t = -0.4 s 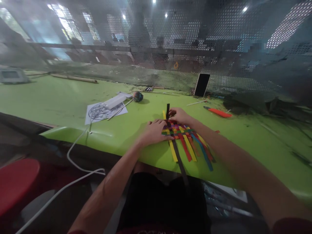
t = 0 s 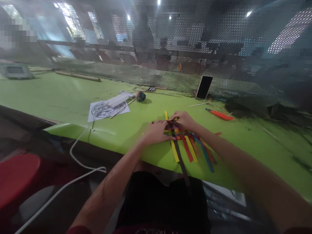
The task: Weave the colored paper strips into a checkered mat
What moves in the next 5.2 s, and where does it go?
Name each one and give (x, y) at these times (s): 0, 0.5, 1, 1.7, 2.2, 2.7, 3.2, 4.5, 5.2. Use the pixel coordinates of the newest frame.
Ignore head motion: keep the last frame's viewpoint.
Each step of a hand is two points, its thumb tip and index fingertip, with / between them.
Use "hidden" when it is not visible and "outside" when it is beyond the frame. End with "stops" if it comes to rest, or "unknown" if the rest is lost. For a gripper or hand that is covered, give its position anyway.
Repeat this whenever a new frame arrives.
left hand: (176, 136)/(168, 127) (175, 139)/(170, 125) (175, 137)/(170, 124) (175, 139)/(170, 124) (177, 141)/(174, 124) (177, 141)/(174, 126) unknown
right hand: (170, 122)/(169, 123) (176, 132)/(169, 133) (174, 136)/(170, 134) (175, 135)/(172, 134) (176, 134)/(174, 134) (177, 132)/(174, 132) (177, 132)/(174, 133) (178, 130)/(171, 130) (178, 131)/(171, 131)

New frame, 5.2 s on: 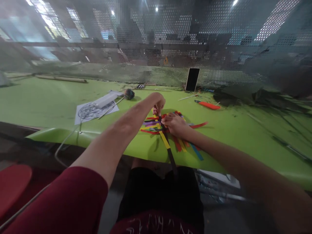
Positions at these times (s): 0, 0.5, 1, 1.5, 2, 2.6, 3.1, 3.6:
woven mat of colored paper strips: (167, 125) (166, 125) (169, 122) (166, 121) (164, 121) (163, 121) stops
left hand: (161, 118)/(159, 114) (160, 118)/(158, 113) (158, 111)/(158, 110) (155, 119)/(161, 118) (155, 127)/(159, 121) (158, 125)/(158, 124) (154, 125)/(155, 123) (155, 126)/(159, 118)
right hand: (167, 124)/(161, 125) (168, 123)/(161, 122) (173, 144)/(165, 140) (180, 164)/(172, 158) (205, 130)/(198, 132) (166, 129)/(169, 128) (167, 128)/(168, 130) (167, 132)/(164, 130)

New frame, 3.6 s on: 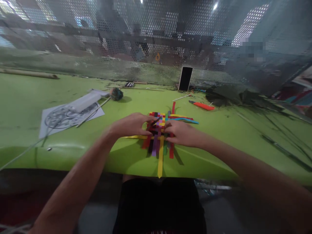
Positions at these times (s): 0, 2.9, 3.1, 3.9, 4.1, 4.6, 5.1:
left hand: (151, 132)/(156, 123) (146, 133)/(145, 129) (148, 138)/(150, 133) (145, 138)/(151, 134) (143, 137)/(151, 135) (145, 137)/(150, 137) (145, 138)/(153, 133)

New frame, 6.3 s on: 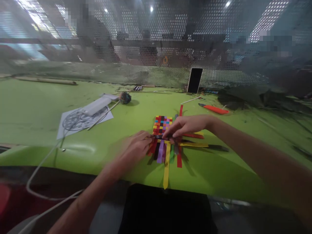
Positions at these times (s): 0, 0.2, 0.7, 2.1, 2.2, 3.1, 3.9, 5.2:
left hand: (151, 141)/(155, 142) (151, 141)/(156, 140) (146, 139)/(153, 140) (143, 138)/(153, 136) (143, 138)/(153, 136) (143, 138)/(153, 136) (145, 137)/(153, 137) (142, 141)/(155, 140)
right hand: (172, 138)/(162, 140) (174, 143)/(163, 143) (167, 141)/(158, 142) (154, 132)/(148, 128) (154, 133)/(149, 128) (157, 133)/(154, 133) stops

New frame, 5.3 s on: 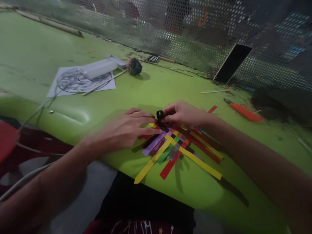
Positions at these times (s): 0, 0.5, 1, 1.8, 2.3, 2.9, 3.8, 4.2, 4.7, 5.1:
left hand: (141, 127)/(160, 131) (144, 128)/(160, 132) (143, 128)/(159, 131) (146, 129)/(161, 132) (145, 129)/(160, 132) (145, 129)/(161, 133) (147, 128)/(161, 133) (147, 128)/(160, 133) (149, 130)/(160, 133) (151, 131)/(161, 134)
right hand: (164, 122)/(161, 125) (161, 124)/(160, 123) (163, 124)/(160, 124) (162, 126)/(162, 127) (161, 125)/(159, 127) (163, 124)/(160, 128) (162, 124)/(161, 126) (169, 130)/(167, 126) (166, 131)/(169, 128) (167, 131)/(169, 129)

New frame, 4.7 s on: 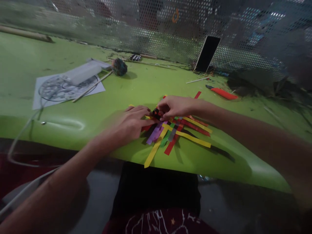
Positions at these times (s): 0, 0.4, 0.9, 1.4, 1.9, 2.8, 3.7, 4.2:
left hand: (147, 121)/(157, 123) (148, 123)/(158, 123) (147, 122)/(159, 124) (150, 117)/(160, 118) (159, 122)/(164, 121) (160, 122)/(168, 123) (159, 124)/(164, 122) (160, 125)/(166, 125)
right hand: (162, 120)/(164, 117) (163, 120)/(164, 117) (162, 120)/(164, 119) (166, 121)/(165, 121) (177, 127)/(169, 124) (175, 127)/(166, 124) stops

